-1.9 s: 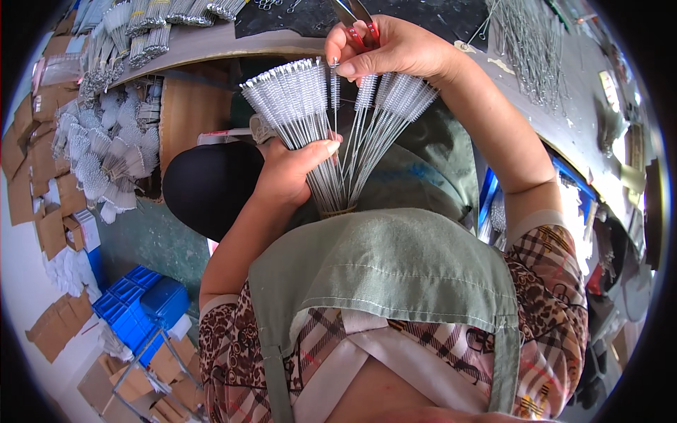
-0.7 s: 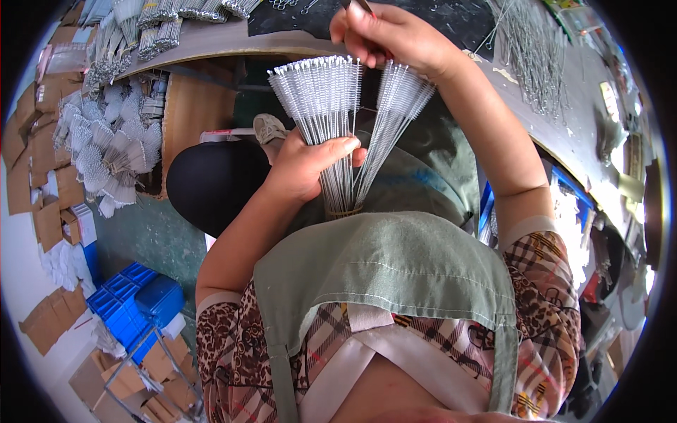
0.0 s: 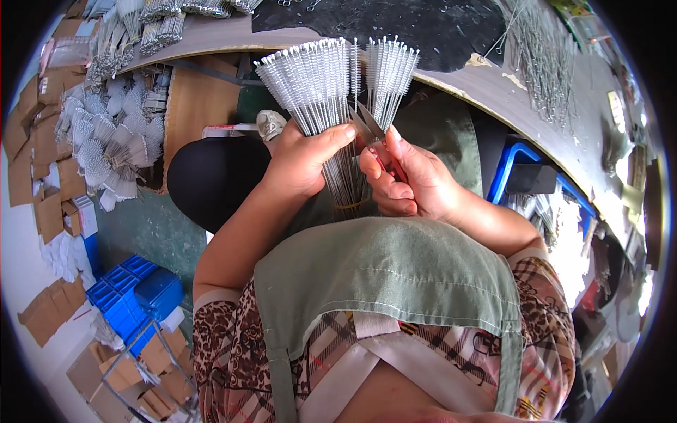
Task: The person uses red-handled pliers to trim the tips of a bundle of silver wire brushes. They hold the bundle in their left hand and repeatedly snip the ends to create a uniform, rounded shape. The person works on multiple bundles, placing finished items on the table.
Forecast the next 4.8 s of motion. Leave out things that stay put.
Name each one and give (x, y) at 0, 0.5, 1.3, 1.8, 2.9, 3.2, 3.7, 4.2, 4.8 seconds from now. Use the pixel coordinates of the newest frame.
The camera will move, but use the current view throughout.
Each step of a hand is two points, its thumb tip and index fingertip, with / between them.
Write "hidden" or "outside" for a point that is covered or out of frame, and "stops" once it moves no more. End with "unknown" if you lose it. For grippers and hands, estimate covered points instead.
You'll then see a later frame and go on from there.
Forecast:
red-handled snips: (377, 144) (375, 138) (374, 139) (373, 140) (375, 134) (377, 129) (381, 127) (382, 129) (377, 133)
right hand: (398, 124)/(380, 176) (395, 124)/(378, 174) (395, 127)/(376, 174) (394, 126)/(377, 174) (392, 127)/(380, 173) (393, 127)/(382, 171) (390, 128)/(388, 166) (398, 125)/(383, 170) (396, 125)/(387, 175)

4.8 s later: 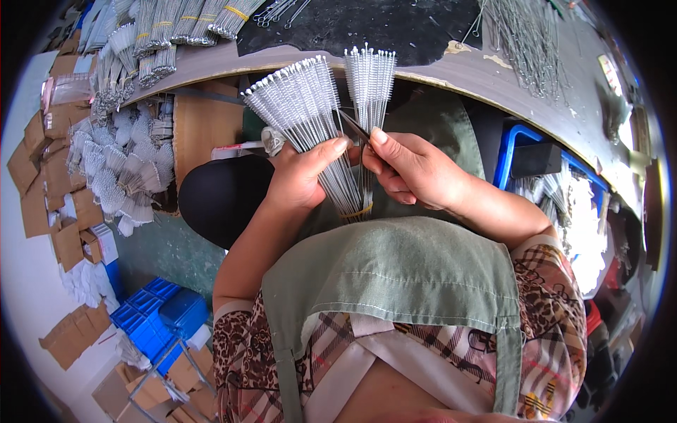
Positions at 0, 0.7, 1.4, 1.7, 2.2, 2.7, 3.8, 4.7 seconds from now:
bundle of silver wire brushes: (328, 119) (345, 124) (334, 131) stops
red-handled snips: (364, 135) (348, 83) (332, 36) (337, 35) (333, 35) (344, 41) (343, 41) (342, 35)
left hand: (338, 142)/(345, 122) (356, 144)/(356, 126) (348, 148)/(347, 132) (346, 145)/(346, 132) (344, 146)/(347, 136) (347, 149)/(351, 138) (341, 146)/(344, 134) (338, 143)/(346, 122)
right hand: (380, 125)/(380, 175) outside/(335, 17) (330, 80)/(334, 66) (331, 77)/(340, 65) (329, 75)/(333, 68) (335, 82)/(344, 72) (327, 79)/(338, 73) (330, 79)/(340, 71)

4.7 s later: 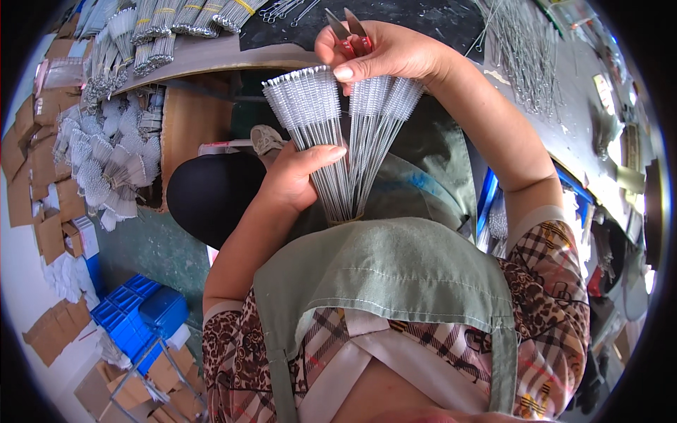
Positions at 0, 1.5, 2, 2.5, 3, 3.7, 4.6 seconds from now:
left hand: (337, 147)/(345, 125) (343, 150)/(347, 142) stops

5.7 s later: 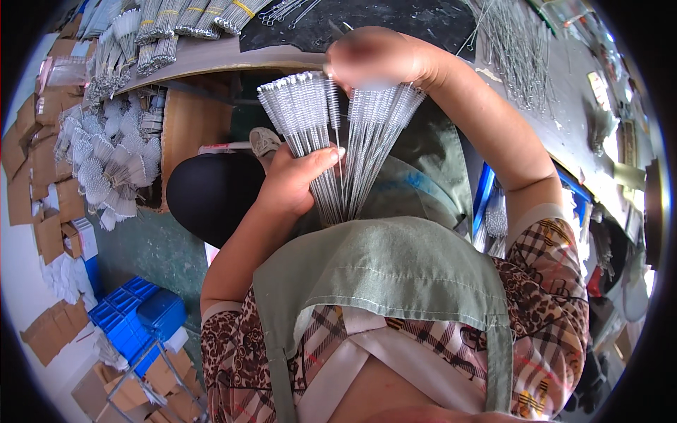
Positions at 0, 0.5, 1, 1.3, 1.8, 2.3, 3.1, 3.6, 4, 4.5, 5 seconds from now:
red-handled snips: (351, 43) (337, 21) (337, 31) (343, 36) (332, 36) (343, 41) (340, 42) (318, 35) (333, 38) (336, 35) (345, 51)
left hand: (333, 152)/(334, 134) (352, 146)/(346, 117) (334, 138)/(337, 126) (335, 136)/(337, 126) (337, 136)/(338, 125) (336, 137)/(337, 126) (334, 139)/(337, 130) (340, 140)/(344, 127) (341, 140)/(340, 128) (344, 138)/(343, 127) (339, 136)/(338, 127)
right hand: (330, 77)/(345, 79) (316, 75)/(333, 64) (336, 83)/(326, 72) (348, 78)/(331, 71) (328, 83)/(331, 71) (329, 81)/(339, 77) (335, 86)/(341, 74) (309, 76)/(324, 72) (330, 86)/(331, 71) (327, 88)/(334, 73) (337, 87)/(324, 73)

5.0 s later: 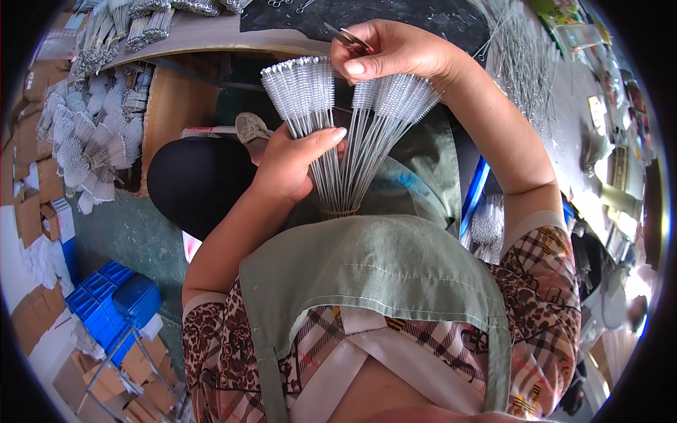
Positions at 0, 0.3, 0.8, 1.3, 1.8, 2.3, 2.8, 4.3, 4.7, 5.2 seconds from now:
bundle of silver wire brushes: (344, 124) (343, 124) (342, 125) (343, 125) (344, 125) (342, 119) (341, 127) (340, 128) (324, 128) (320, 129)
red-handled snips: (358, 43) (362, 44) (349, 35) (347, 29) (350, 28) (336, 18) (337, 28) (358, 35) (330, 26) (324, 24)
left hand: (338, 131)/(337, 122) (338, 132)/(339, 120) (333, 134)/(336, 117) (332, 134)/(339, 120) (332, 134)/(336, 118) (336, 132)/(339, 116) (324, 135)/(330, 118) (329, 132)/(332, 116) (307, 130)/(308, 121) (314, 133)/(311, 118)
right hand: (345, 80)/(331, 64) (348, 82)/(344, 73) (335, 77)/(340, 70) (337, 73)/(333, 62) (336, 73)/(333, 65) (313, 33)/(332, 49) (327, 74)/(332, 66) (346, 80)/(349, 68) (328, 78)/(317, 64) (303, 72)/(310, 63)

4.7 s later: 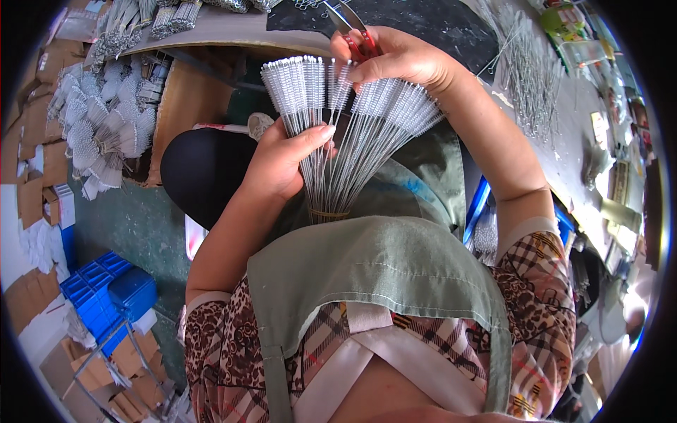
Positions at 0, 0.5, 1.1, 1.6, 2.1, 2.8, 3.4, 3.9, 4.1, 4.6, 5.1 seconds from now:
bundle of silver wire brushes: (343, 127) (338, 128) (339, 133) (339, 132) (331, 127) stops
red-handled snips: (355, 32) (349, 30) (368, 45) (364, 48) (350, 39) (343, 49) (348, 54) (358, 55) (359, 57) stops
left hand: (326, 127)/(326, 120) (332, 131)/(329, 117) (331, 135)/(327, 130) (336, 138)/(329, 132) (322, 128)/(317, 117) (315, 132)/(314, 119) stops
right hand: (351, 80)/(340, 66) (328, 72)/(332, 65) (351, 91)/(340, 80) (351, 94)/(336, 72) (336, 78)/(335, 71) (336, 92)/(325, 73) (338, 85)/(337, 76) (338, 91)/(332, 69) (343, 94)/(329, 68) (341, 95)/(327, 68) (340, 91)/(345, 82)

